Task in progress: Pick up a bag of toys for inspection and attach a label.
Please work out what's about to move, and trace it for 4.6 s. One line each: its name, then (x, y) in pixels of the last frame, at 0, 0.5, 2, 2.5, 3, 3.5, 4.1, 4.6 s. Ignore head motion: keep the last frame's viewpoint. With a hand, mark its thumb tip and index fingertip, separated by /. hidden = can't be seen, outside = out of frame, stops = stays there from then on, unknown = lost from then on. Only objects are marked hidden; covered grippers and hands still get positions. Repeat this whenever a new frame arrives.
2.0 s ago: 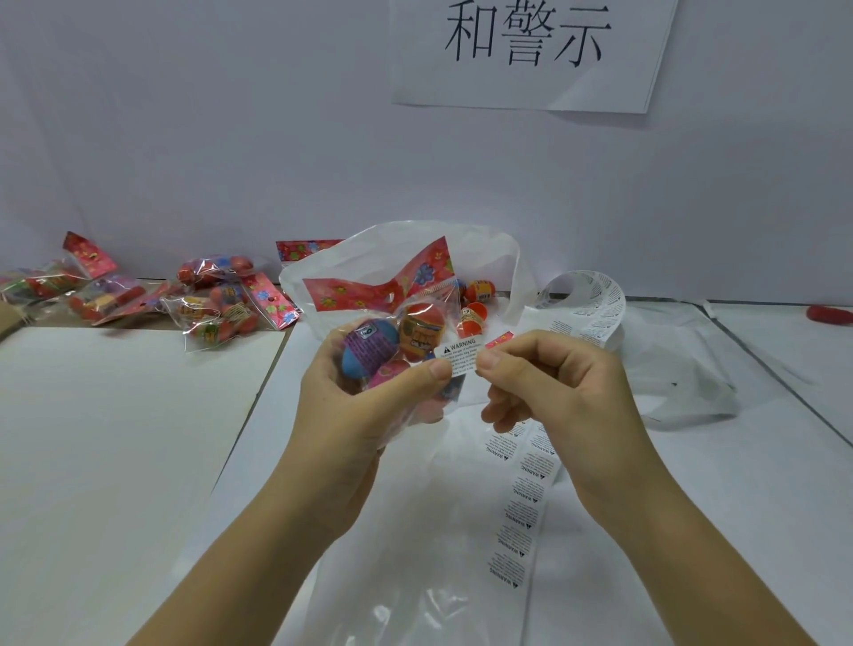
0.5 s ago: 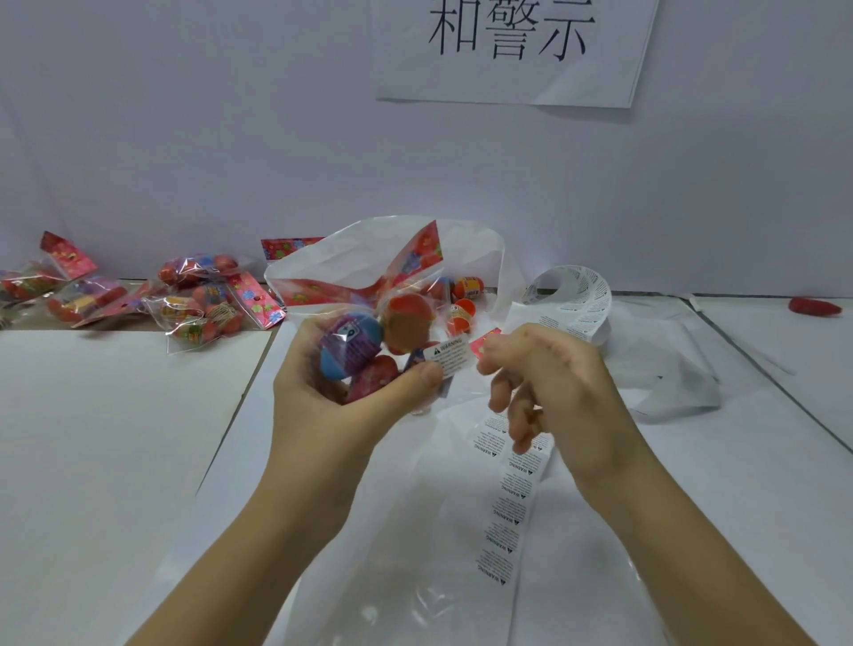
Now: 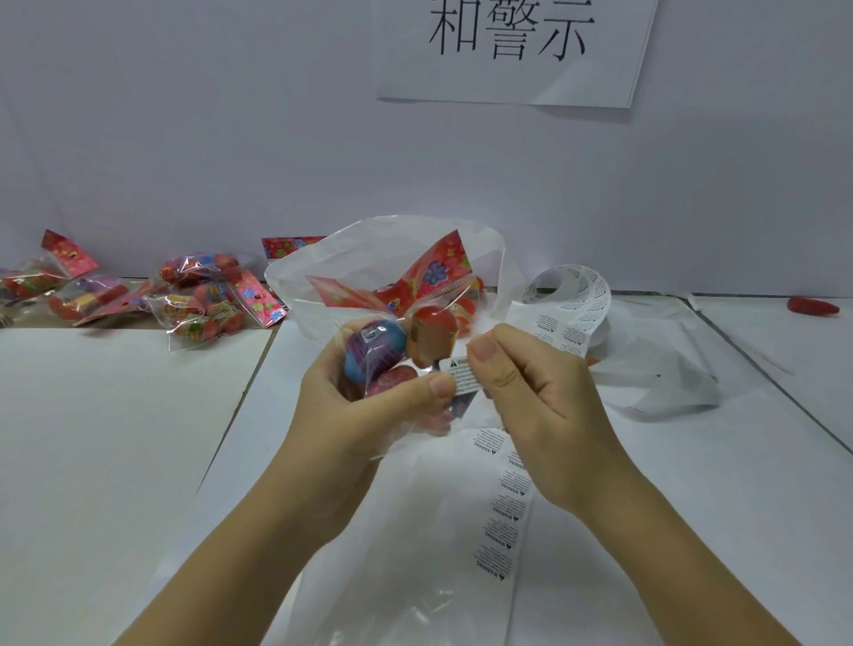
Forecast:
clear toy bag with blue and red eggs and red header: (404, 340) (394, 362) (427, 321) (445, 323) (456, 382) (460, 386) (446, 311) (408, 325)
small white warning sticker: (461, 374) (454, 390) (458, 383) (465, 394) (446, 442) (448, 444) hidden hidden
left hand: (451, 399)/(430, 333) (355, 312)/(376, 306) (435, 354)/(432, 333) (434, 363)/(438, 339) (428, 346)/(454, 341) (426, 347)/(452, 349) (459, 405)/(430, 296) (399, 341)/(402, 314)
right hand: (474, 335)/(494, 395) (461, 353)/(487, 408) (490, 309)/(474, 324) (531, 295)/(515, 322) (502, 313)/(492, 320) (514, 319)/(503, 314) (450, 348)/(443, 314) (445, 364)/(426, 324)

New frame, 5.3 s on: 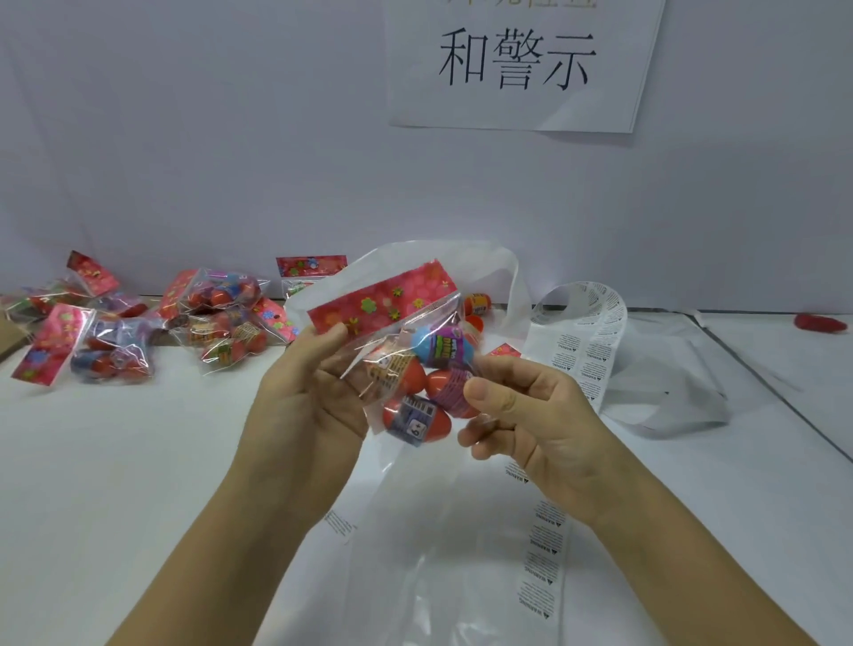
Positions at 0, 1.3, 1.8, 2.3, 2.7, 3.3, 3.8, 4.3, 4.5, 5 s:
clear toy bag with red eggs and red header: (236, 336) (236, 336) (236, 336) (236, 336) (252, 374) (418, 302) (477, 319) (493, 336) (491, 341) (523, 390)

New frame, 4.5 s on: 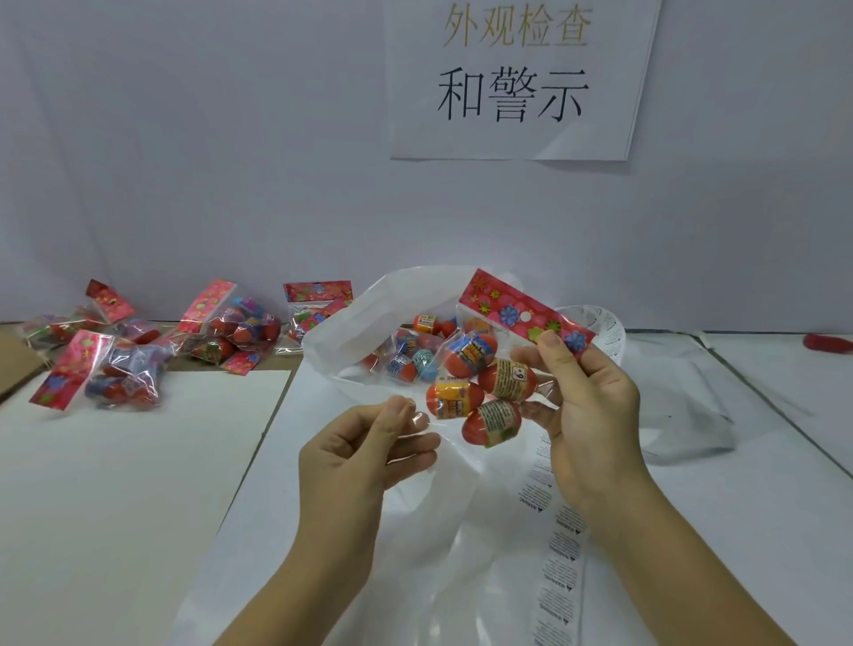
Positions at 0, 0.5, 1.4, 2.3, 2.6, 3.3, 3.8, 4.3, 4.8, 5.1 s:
clear toy bag with red eggs and red header: (488, 369) (519, 419) (504, 373) (487, 403) (461, 392) (571, 369) (498, 382) (474, 378) (545, 342) (557, 521)
long white strip of warning labels: (517, 519) (517, 519) (517, 519) (517, 519) (517, 519) (517, 519) (425, 533) (443, 537) (399, 513) (387, 490)
small white warning sticker: hidden hidden hidden hidden hidden hidden hidden hidden (401, 401) (356, 374)
left hand: (405, 401)/(423, 402) (465, 448)/(490, 433) (461, 465)/(463, 430) (471, 459)/(476, 430) (462, 447)/(455, 399) (361, 472)/(363, 365) (427, 471)/(384, 443) (445, 436)/(411, 436) (405, 419)/(410, 426) (359, 388)/(367, 402)
right hand: (544, 332)/(533, 330) (511, 360)/(508, 366) (536, 335)/(523, 333) (522, 351)/(505, 337) (469, 370)/(464, 352) (566, 346)/(561, 359) (511, 372)/(497, 371) (495, 364)/(464, 355) (557, 336)/(545, 324) (557, 525)/(547, 486)

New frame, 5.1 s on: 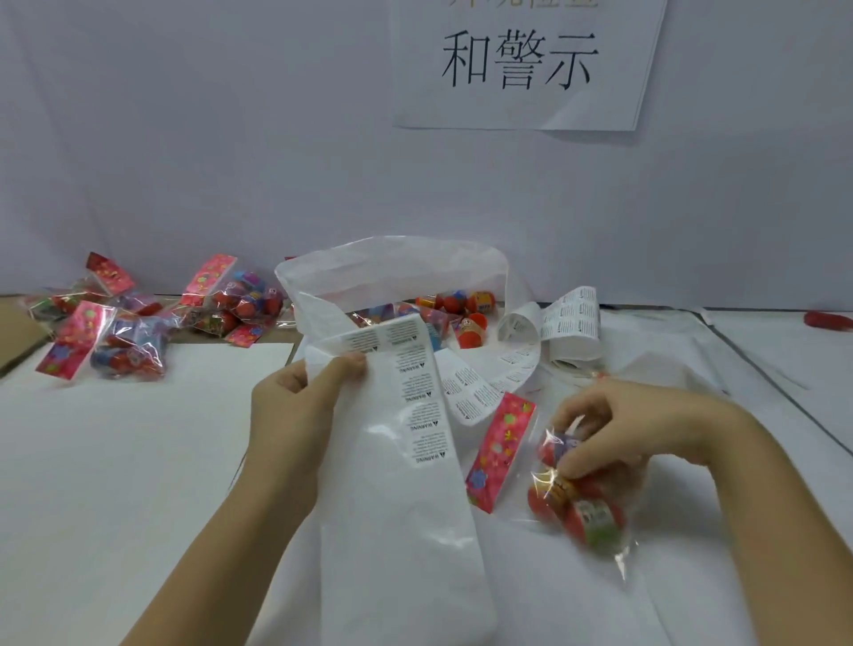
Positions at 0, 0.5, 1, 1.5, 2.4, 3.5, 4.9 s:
clear toy bag with red eggs and red header: (557, 480) (591, 473) (591, 473) (591, 473) (591, 473) (591, 473) (355, 348)
long white strip of warning labels: (393, 446) (424, 474) (424, 467) (421, 472) (405, 470) (418, 488) (418, 488)
small white warning sticker: (360, 342) (418, 365) (416, 367) (422, 371) (477, 347) (539, 252) (470, 360)
left hand: (363, 356)/(371, 369) (413, 369)/(421, 368) (409, 377)/(440, 374) (409, 383)/(438, 403) (384, 394)/(373, 360) (435, 434)/(444, 360) (315, 327)/(232, 267)
right hand: (556, 487)/(546, 453) (416, 383)/(419, 338) (418, 378)/(420, 362) (443, 374)/(432, 379) (485, 327)/(476, 338) (474, 364)/(538, 250) (469, 351)/(471, 359)

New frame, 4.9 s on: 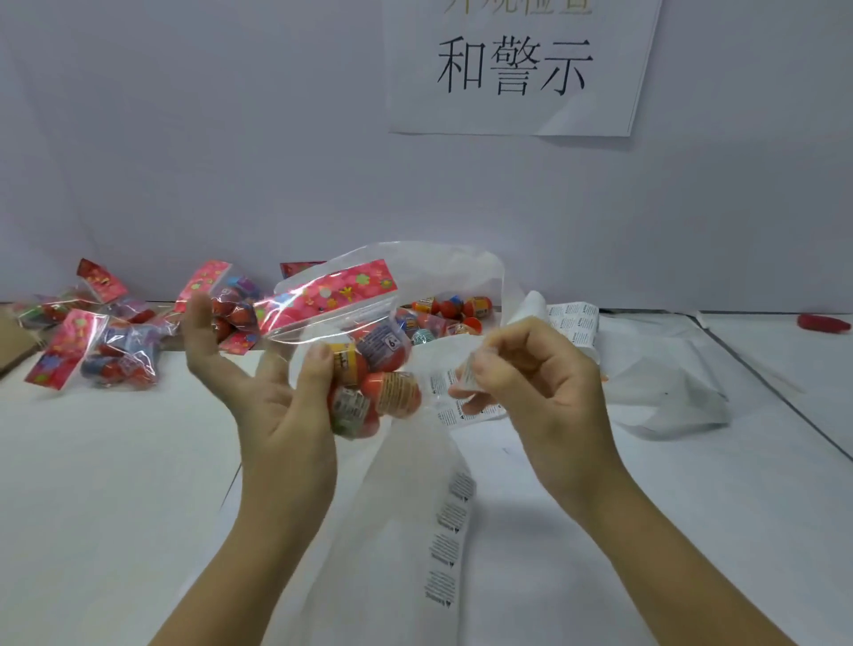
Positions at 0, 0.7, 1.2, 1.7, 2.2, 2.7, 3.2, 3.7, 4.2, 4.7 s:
clear toy bag with red eggs and red header: (353, 357) (342, 348) (381, 343) (427, 336) (389, 324) (376, 309) (406, 313) (407, 320) (423, 347) (438, 357)
small white warning sticker: (471, 369) (482, 349) (428, 331) (489, 298) (548, 266) (516, 297) (504, 307) (492, 318) (445, 357) (450, 359)
left hand: (313, 336)/(228, 276) (386, 369)/(347, 311) unknown
right hand: (469, 360)/(472, 368) (469, 363)/(461, 321) (397, 450)/(414, 327) (412, 399)/(535, 249) (437, 361)/(550, 244) (459, 376)/(519, 282) (385, 433)/(453, 282) (491, 328)/(488, 308) (461, 360)/(447, 348) (469, 361)/(441, 327)

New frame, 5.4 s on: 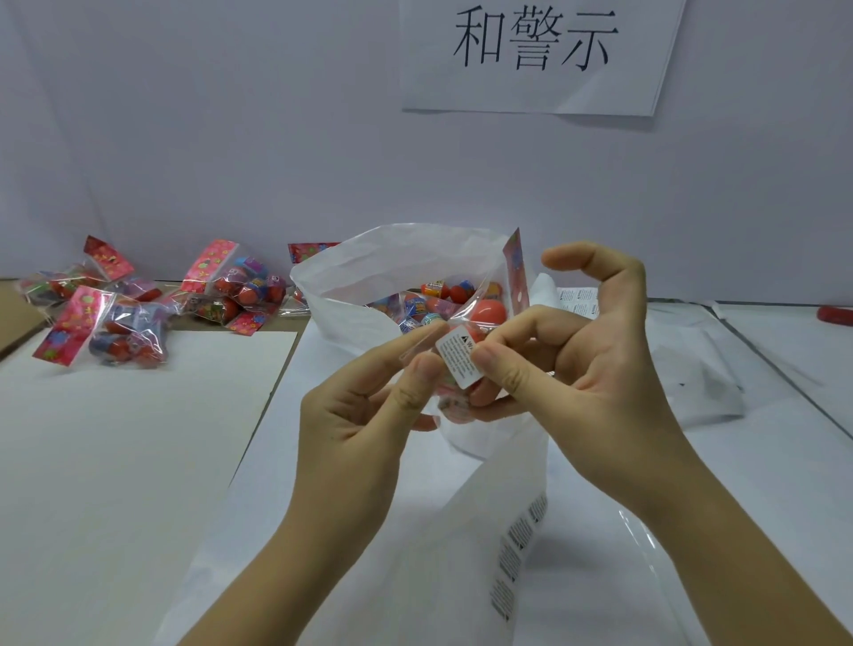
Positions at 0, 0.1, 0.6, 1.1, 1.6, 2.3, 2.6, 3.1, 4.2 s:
clear toy bag with red eggs and red header: (473, 333) (475, 332) (474, 336) (474, 335) (475, 334) (471, 332) (467, 328) (427, 288) (483, 307)
small white warning sticker: (460, 357) (460, 356) (465, 358) (463, 357) (459, 356) (460, 358) (453, 365) (378, 333) (434, 369)
left hand: (446, 354)/(443, 307) (438, 353)/(451, 311) (442, 356)/(454, 318) (439, 359)/(460, 321) (444, 353)/(460, 320) (470, 376)/(463, 328) (454, 374)/(455, 331) (381, 349)/(377, 313) (423, 342)/(428, 349)
right hand: (471, 354)/(535, 254) (467, 351)/(536, 245) (470, 355)/(540, 229) (466, 359)/(536, 234) (463, 355)/(534, 239) (459, 357)/(528, 244) (455, 369)/(521, 246) (484, 334)/(510, 266) (453, 366)/(480, 295)

